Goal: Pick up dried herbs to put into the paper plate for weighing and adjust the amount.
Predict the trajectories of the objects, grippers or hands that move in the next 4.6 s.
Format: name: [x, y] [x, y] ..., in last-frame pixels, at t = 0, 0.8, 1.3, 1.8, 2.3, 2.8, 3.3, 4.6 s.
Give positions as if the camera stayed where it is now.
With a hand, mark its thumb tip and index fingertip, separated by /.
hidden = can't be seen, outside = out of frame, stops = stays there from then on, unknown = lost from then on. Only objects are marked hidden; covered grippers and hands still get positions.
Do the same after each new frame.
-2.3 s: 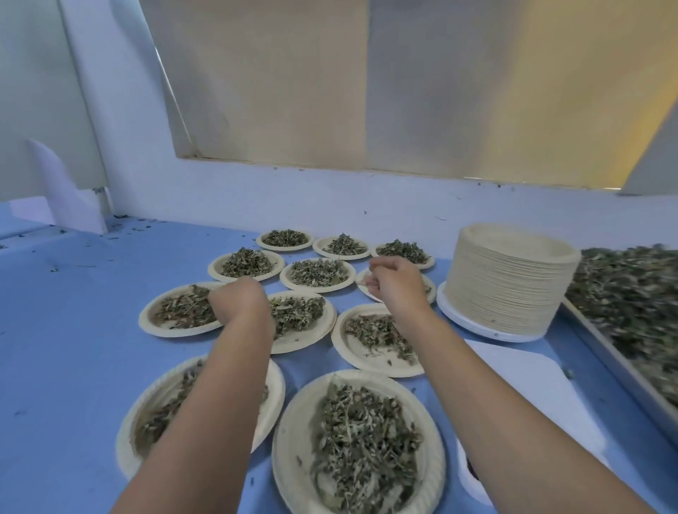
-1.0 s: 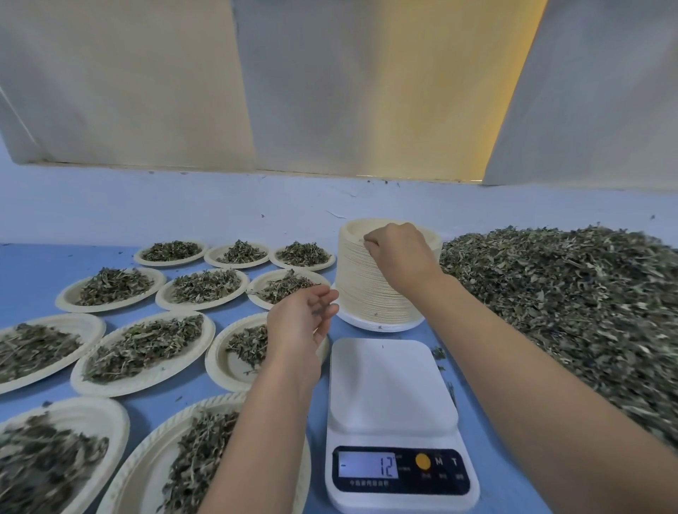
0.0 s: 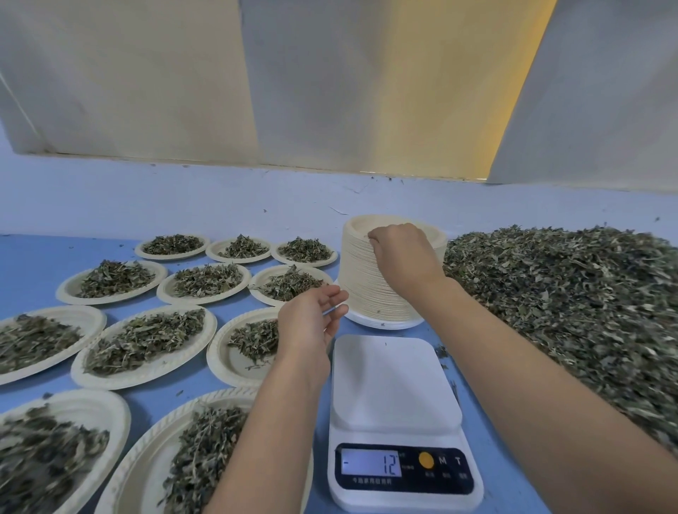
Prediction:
beige paper plate: [394, 230] [343, 251] [384, 324] [388, 368] [394, 372] stops
left hand: [327, 299]/[341, 289] [298, 264]/[308, 279] [322, 322]/[321, 308] [321, 329]/[324, 349] [306, 318]/[309, 336] [351, 284]/[367, 284] [400, 293]/[417, 294] [350, 288]/[368, 285]
right hand: [385, 238]/[377, 243] [350, 299]/[336, 287] [440, 298]/[425, 307] [441, 323]/[463, 345] [448, 311]/[453, 333] [389, 229]/[383, 223] [488, 270]/[474, 257] [438, 236]/[431, 237]

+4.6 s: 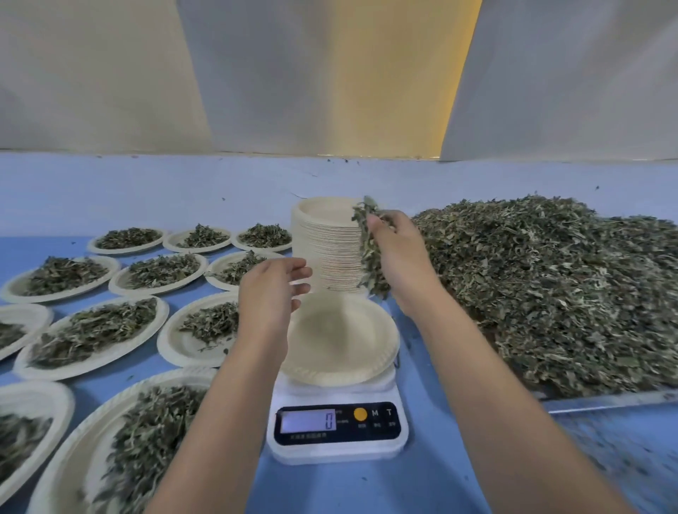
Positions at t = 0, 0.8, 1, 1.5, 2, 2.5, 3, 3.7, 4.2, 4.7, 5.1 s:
handful of dried herbs: [371, 249] [334, 248] [327, 255] [322, 274] [327, 331] stops
left hand: [288, 264]/[306, 260] [264, 265]/[280, 256] [281, 251]/[294, 246] [306, 259]/[321, 251] [280, 259]/[293, 251] [293, 259]/[306, 249] [315, 271]/[333, 259] [365, 264]/[383, 261] [389, 277]/[413, 276] [377, 274]/[405, 270] [363, 271]/[387, 265]
right hand: [370, 210]/[366, 211] [336, 232]/[337, 234] [322, 241]/[323, 243] [305, 264]/[304, 258] [328, 265]/[317, 265] [303, 266]/[302, 250] [316, 276]/[311, 270] [447, 298]/[447, 281] [456, 316]/[460, 311] [436, 310]/[431, 293] [438, 312]/[426, 303]

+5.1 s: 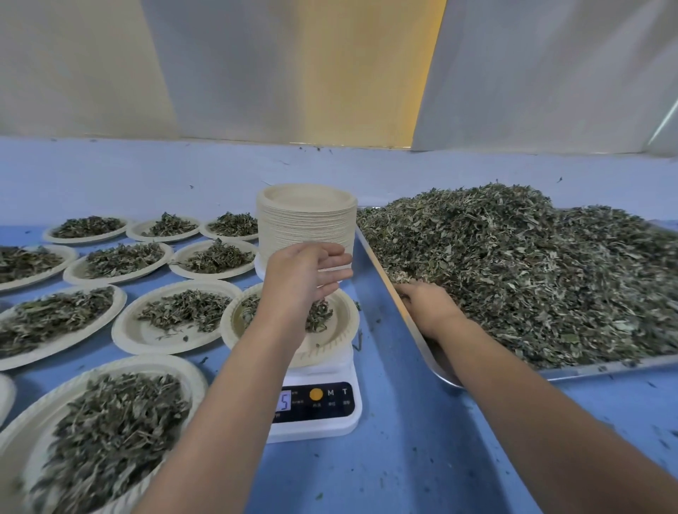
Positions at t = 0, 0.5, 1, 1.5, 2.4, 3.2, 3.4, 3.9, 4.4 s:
clump of dried herbs: hidden [421, 291] [410, 242] [296, 246] [280, 266] [253, 248] [253, 246] [270, 250] [256, 249]
left hand: [320, 255]/[344, 248] [321, 260]/[344, 254] [285, 248]/[307, 237] [237, 235]/[256, 235] [266, 247]/[279, 239] [237, 237]/[249, 224] [239, 235]/[249, 222] [259, 238]/[270, 226] [241, 238]/[253, 225]
right hand: [402, 297]/[392, 289] [422, 273]/[421, 266] [419, 240]/[420, 230] [302, 236]/[301, 223] [287, 259]/[281, 242] [301, 262]/[287, 246] [294, 251]/[290, 238] [281, 251]/[284, 244] [301, 255]/[301, 258]

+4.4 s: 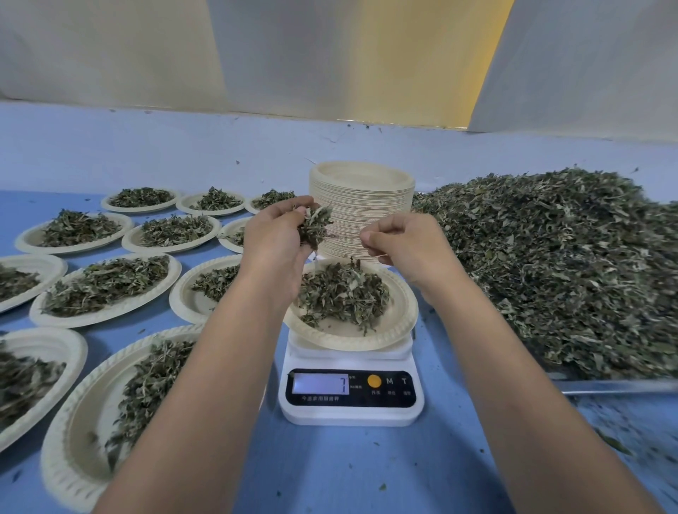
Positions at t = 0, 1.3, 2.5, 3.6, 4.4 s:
beige paper plate: [351, 305] [351, 305] [351, 305] [339, 297] [245, 255]
handful of dried herbs: [342, 296] [342, 296] [342, 296] [341, 286] [242, 251]
clump of dried herbs: [315, 226] [461, 227] hidden hidden hidden
left hand: [299, 213]/[314, 200] [445, 224]/[460, 208] [467, 222]/[485, 226] [305, 213]/[326, 202] [173, 233]/[179, 237]
right hand: [360, 235]/[362, 238] [481, 221]/[451, 218] [472, 242]/[463, 229] [388, 283]/[402, 297] [305, 247]/[311, 262]

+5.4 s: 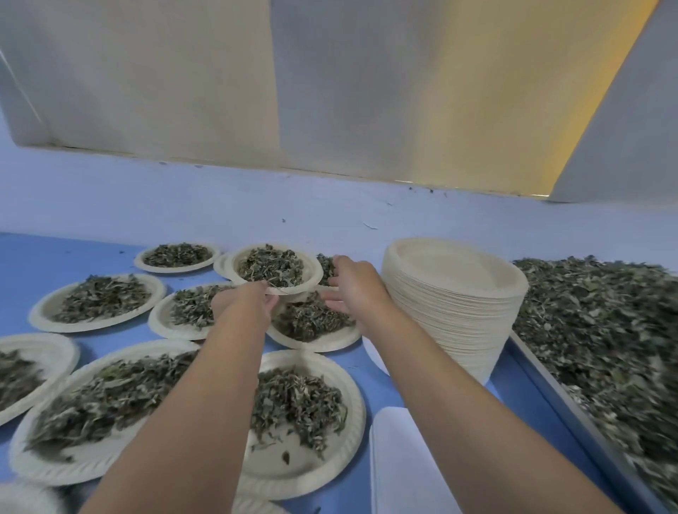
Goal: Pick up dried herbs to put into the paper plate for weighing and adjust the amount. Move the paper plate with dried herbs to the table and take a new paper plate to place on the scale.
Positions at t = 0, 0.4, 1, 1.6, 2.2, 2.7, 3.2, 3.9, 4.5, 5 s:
beige paper plate: [456, 268] [456, 268] [456, 268] [460, 269] [461, 253] [473, 323] [479, 468] [472, 503] outside outside
right hand: [336, 262]/[324, 282] [325, 263]/[318, 274] [369, 261]/[352, 264] [449, 275]/[476, 306] [468, 266]/[445, 259] [552, 303]/[561, 259] [545, 401]/[603, 458] [547, 418]/[596, 471] [622, 437]/[639, 417] [566, 404]/[559, 362]

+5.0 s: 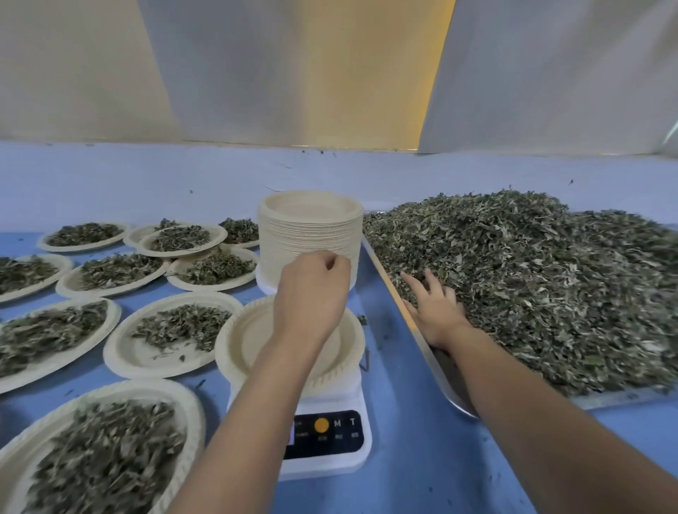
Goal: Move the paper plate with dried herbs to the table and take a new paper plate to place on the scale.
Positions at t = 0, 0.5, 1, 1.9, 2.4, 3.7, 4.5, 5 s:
handful of dried herbs: hidden hidden [422, 271] [292, 324] [300, 336] stops
left hand: [335, 257]/[336, 272] [370, 261]/[372, 279] [333, 251]/[357, 258] [221, 229]/[252, 235] [220, 232]/[251, 238] [313, 240]/[341, 249] [362, 244]/[391, 253] [389, 220]/[416, 231]
right hand: [402, 298]/[402, 271] [393, 286]/[395, 285] [426, 236]/[416, 246] [278, 261]/[298, 293] [314, 228]/[291, 239] [415, 274]/[404, 258] [426, 291]/[430, 283] [454, 241]/[462, 203]

